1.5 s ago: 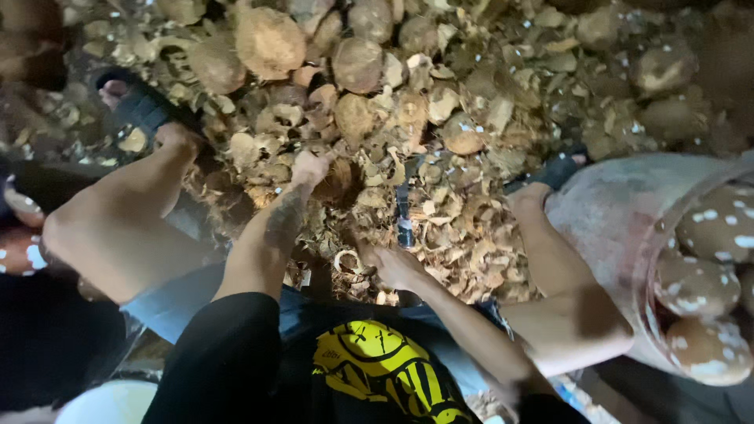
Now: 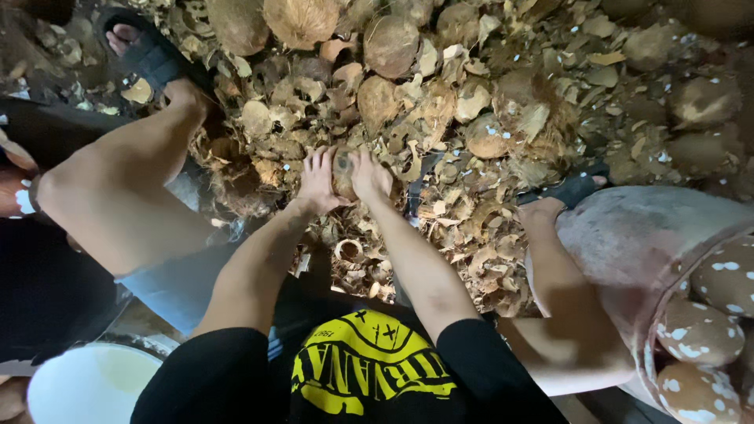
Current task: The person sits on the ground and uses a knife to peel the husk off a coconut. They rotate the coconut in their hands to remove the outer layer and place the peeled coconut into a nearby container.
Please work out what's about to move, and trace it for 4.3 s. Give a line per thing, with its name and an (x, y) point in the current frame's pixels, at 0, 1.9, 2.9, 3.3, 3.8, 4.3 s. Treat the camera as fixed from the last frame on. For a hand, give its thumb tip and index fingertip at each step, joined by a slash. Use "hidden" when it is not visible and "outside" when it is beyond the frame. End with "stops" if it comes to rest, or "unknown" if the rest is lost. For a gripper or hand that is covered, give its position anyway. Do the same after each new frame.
brown hairy coconut: (345, 174) (342, 174) (371, 165) (393, 202) (401, 175) (396, 192)
left hand: (356, 209)/(339, 149) (358, 187)/(334, 142) (373, 143)/(380, 127) (386, 155)/(406, 160) (393, 127)/(421, 138) (394, 202)/(426, 150)
right hand: (340, 153)/(353, 149) (621, 139)/(631, 136) (373, 186)/(378, 165) (422, 180)/(421, 179) (440, 153)/(440, 160) (435, 172)/(433, 164)

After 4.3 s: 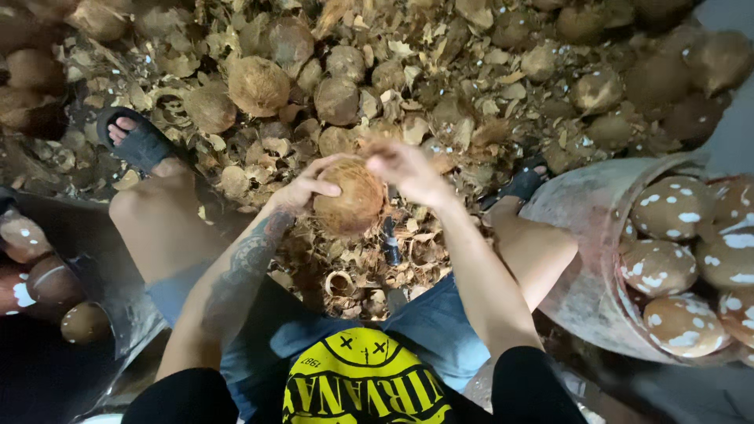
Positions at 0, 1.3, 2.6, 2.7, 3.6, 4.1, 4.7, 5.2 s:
brown hairy coconut: (349, 197) (338, 184) (320, 174) (313, 171) (325, 199) (324, 200) (319, 192) (322, 192)
left hand: (346, 202)/(367, 160) (306, 166)/(334, 156) (286, 172)/(312, 147) (274, 168)/(302, 147) (307, 174)/(333, 177) (311, 172)/(330, 179) (300, 170)/(323, 176) (290, 173)/(323, 170)
right hand: (372, 168)/(369, 163) (413, 141)/(396, 144) (407, 162)/(395, 154) (451, 153)/(437, 145) (321, 218)/(327, 189) (326, 211)/(336, 189) (334, 185)/(344, 163) (380, 156)/(386, 164)

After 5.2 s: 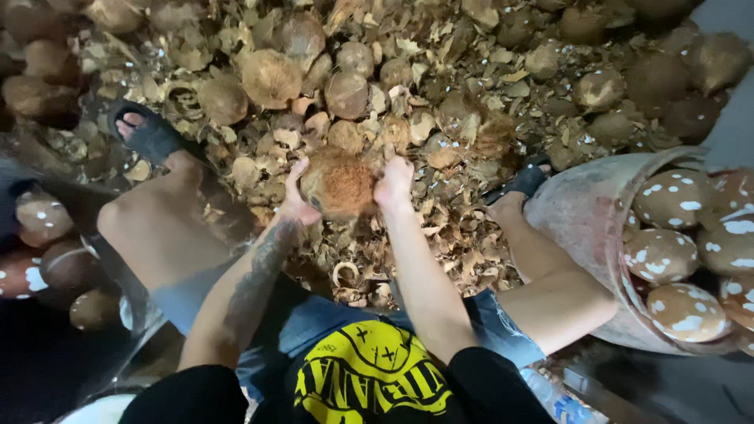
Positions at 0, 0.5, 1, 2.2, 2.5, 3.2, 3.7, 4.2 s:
brown hairy coconut: (338, 184) (334, 181) (339, 185) (314, 172) (308, 188) (328, 194) (322, 180) (317, 181)
long knife with dark handle: (401, 217) (401, 217) (401, 217) (401, 217) (401, 217) (401, 217) (401, 217) (408, 189)
tuft of brown husk fibre: hidden hidden hidden hidden hidden hidden (500, 123) (368, 215)
left hand: (308, 164)/(339, 163) (302, 161)/(338, 159) (307, 164)/(336, 162) (291, 159)/(320, 158) (284, 154)/(313, 153) (314, 155)/(331, 154) (293, 160)/(323, 159) (286, 157)/(308, 154)
right hand: (394, 150)/(400, 159) (345, 185)/(351, 158) (388, 157)/(387, 157) (344, 165)/(346, 166) (382, 145)/(380, 149) (385, 163)/(386, 160) (487, 149)/(507, 120) (390, 220)/(399, 217)

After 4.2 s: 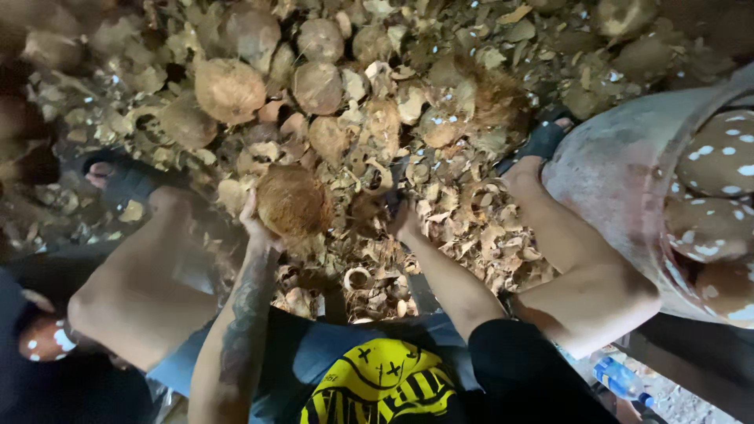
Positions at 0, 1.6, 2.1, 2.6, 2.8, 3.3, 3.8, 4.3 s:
brown hairy coconut: (293, 201) (285, 214) (285, 214) (279, 214) (278, 210) (284, 222) (287, 218) (305, 227)
long knife with dark handle: (395, 194) (343, 291) (347, 283) (344, 289) (342, 290) (330, 284) (333, 277) (367, 310)
left hand: (251, 187)/(278, 171) (251, 208)/(276, 188) (246, 209)/(278, 188) (244, 206)/(273, 186) (241, 207)/(267, 187) (252, 211)/(277, 198) (254, 208)/(279, 193) (273, 224)/(312, 203)
right hand: (388, 214)/(397, 208) (360, 304)/(362, 304) (359, 305)/(362, 311) (355, 302)/(359, 304) (354, 308)/(358, 311) (356, 318)/(363, 315) (350, 303)/(355, 300) (363, 399)/(369, 414)

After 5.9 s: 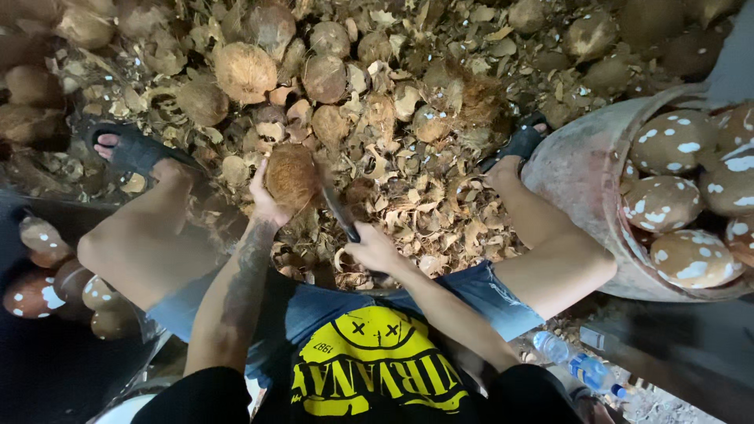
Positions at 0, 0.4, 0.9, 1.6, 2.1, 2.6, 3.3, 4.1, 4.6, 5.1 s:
brown hairy coconut: (291, 177) (296, 181) (298, 179) (302, 175) (298, 187) (299, 185) (300, 183) (308, 188) (300, 186) (300, 184)
long knife with dark handle: (339, 213) (392, 194) (371, 212) (370, 209) (377, 222) (347, 222) (373, 256) (368, 222) (370, 231) (350, 229)
left hand: (265, 159)/(294, 156) (267, 161)/(302, 157) (285, 153)/(316, 152) (274, 161)/(299, 160) (257, 158)/(285, 149) (271, 161)/(292, 154) (265, 162)/(288, 153) (280, 166)/(298, 163) (263, 162)/(284, 158) (280, 168)/(289, 173)
right hand: (348, 263)/(355, 262) (364, 267)/(365, 266) (361, 253)/(364, 261) (360, 264)/(359, 270) (364, 247)/(364, 258) (353, 268)/(357, 265) (360, 267)/(363, 273) (357, 262)/(361, 272) (358, 264)/(368, 269) (350, 267)/(354, 271)

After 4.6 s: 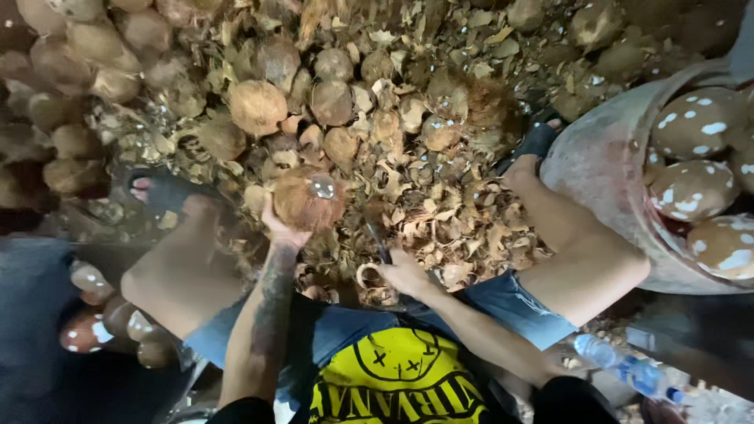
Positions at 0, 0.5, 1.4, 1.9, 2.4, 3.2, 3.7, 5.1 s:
long knife with dark handle: (379, 239) (360, 238) (377, 211) (365, 227) (359, 240) (376, 208) (361, 226) (360, 235)
left hand: (271, 180)/(292, 173) (288, 183)/(298, 188) (281, 184)/(300, 177) (259, 182)/(289, 171) (288, 179)/(306, 172) (260, 175)/(291, 171) (284, 188)/(302, 184) (275, 183)/(296, 176)
right hand: (370, 273)/(380, 277) (363, 276)/(367, 280) (371, 263)/(375, 246) (370, 270)/(377, 278) (365, 285)/(370, 286) (375, 263)/(379, 273) (372, 276)/(376, 287) (366, 275)/(373, 279)

